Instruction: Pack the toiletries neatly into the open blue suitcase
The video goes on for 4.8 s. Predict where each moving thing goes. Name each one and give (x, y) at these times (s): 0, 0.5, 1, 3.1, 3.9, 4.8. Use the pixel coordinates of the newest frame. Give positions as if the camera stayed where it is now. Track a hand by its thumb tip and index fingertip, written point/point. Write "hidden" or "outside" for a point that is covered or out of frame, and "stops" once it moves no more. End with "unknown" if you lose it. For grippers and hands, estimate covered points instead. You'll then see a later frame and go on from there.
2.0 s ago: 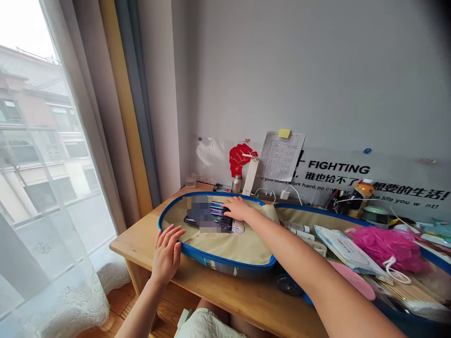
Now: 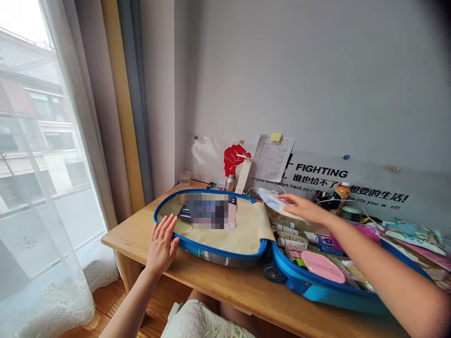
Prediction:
flat white plastic packet: (279, 203) (186, 227) (184, 230) (193, 227) stops
pink mesh bath pouf: (366, 236) (366, 236) (366, 236) (278, 177) (176, 206) (176, 207)
right hand: (284, 208)/(275, 200) (192, 232)/(185, 224) (183, 236)/(179, 228) (281, 183)/(285, 172) (181, 198)/(182, 197) unknown

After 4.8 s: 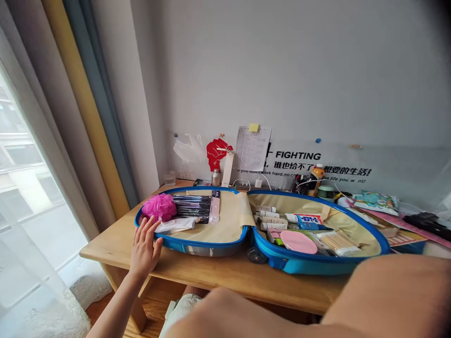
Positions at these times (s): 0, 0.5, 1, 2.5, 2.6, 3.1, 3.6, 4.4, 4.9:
toothpaste tube: (305, 221) (305, 221) (305, 221) (304, 199) (286, 190) (195, 211) (190, 221) stops

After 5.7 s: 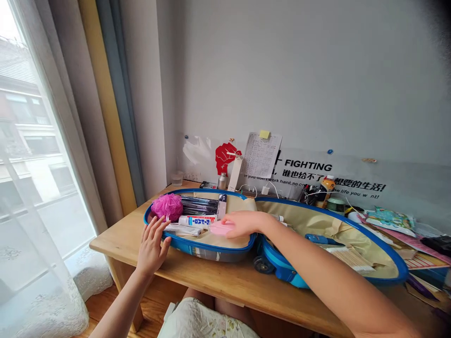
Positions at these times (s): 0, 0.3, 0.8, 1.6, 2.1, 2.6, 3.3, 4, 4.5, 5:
pink oval case: (221, 227) (210, 235) stops
slim green and pink packet: hidden hidden hidden (296, 245) (296, 245) (296, 245) (222, 208) (218, 213) stops
right hand: (227, 238)/(223, 228) (214, 246)/(215, 240) (211, 222)/(214, 227) (302, 246)/(297, 241) (301, 247)/(294, 243) (294, 228)/(296, 229) (217, 202)/(219, 204) (219, 205)/(221, 207) (275, 216)/(272, 216) (299, 251)/(295, 245)

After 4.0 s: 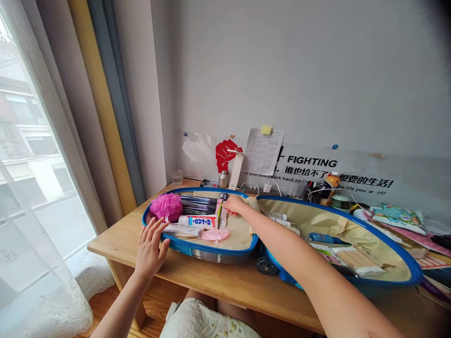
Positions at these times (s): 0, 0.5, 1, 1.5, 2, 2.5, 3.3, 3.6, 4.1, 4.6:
slim green and pink packet: hidden (300, 247) (300, 247) (299, 243) (296, 210) (235, 198) (224, 212) stops
right hand: (220, 204)/(222, 206) (278, 216)/(275, 215) (304, 251)/(299, 245) (302, 248)/(298, 243) (292, 211)/(293, 210) (233, 192)/(236, 196) (222, 208)/(227, 210) (222, 210)/(227, 211) (222, 203)/(227, 207) (280, 225)/(279, 225)

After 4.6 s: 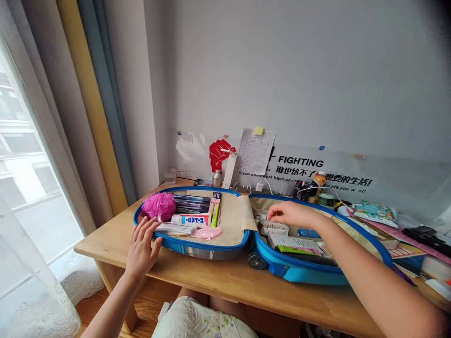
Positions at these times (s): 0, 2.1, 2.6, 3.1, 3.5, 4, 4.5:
slim green and pink packet: (298, 250) (222, 207) (218, 212) stops
right hand: (269, 221)/(269, 221) (218, 201)/(220, 204) (216, 208)/(219, 209) unknown

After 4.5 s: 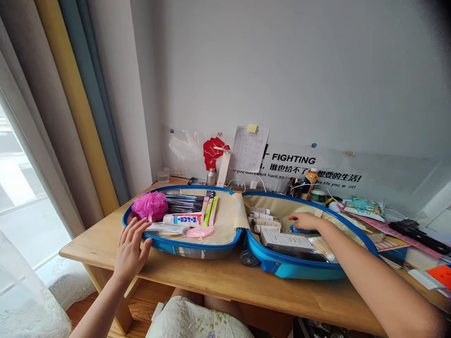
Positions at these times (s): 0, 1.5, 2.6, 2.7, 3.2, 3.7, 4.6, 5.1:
small beige tube: (267, 229) (267, 228) (202, 206) (186, 214) (173, 223) stops
small white bottle: (267, 223) (267, 223) (267, 223) (267, 223) (267, 223) (267, 223) (268, 225) (203, 200)
right hand: (291, 230)/(285, 222) (272, 230)/(268, 223) (207, 208)/(212, 211) (191, 215)/(196, 217) (184, 223)/(182, 227) (239, 188)/(237, 190) (269, 226)/(271, 224) (206, 199)/(205, 197)

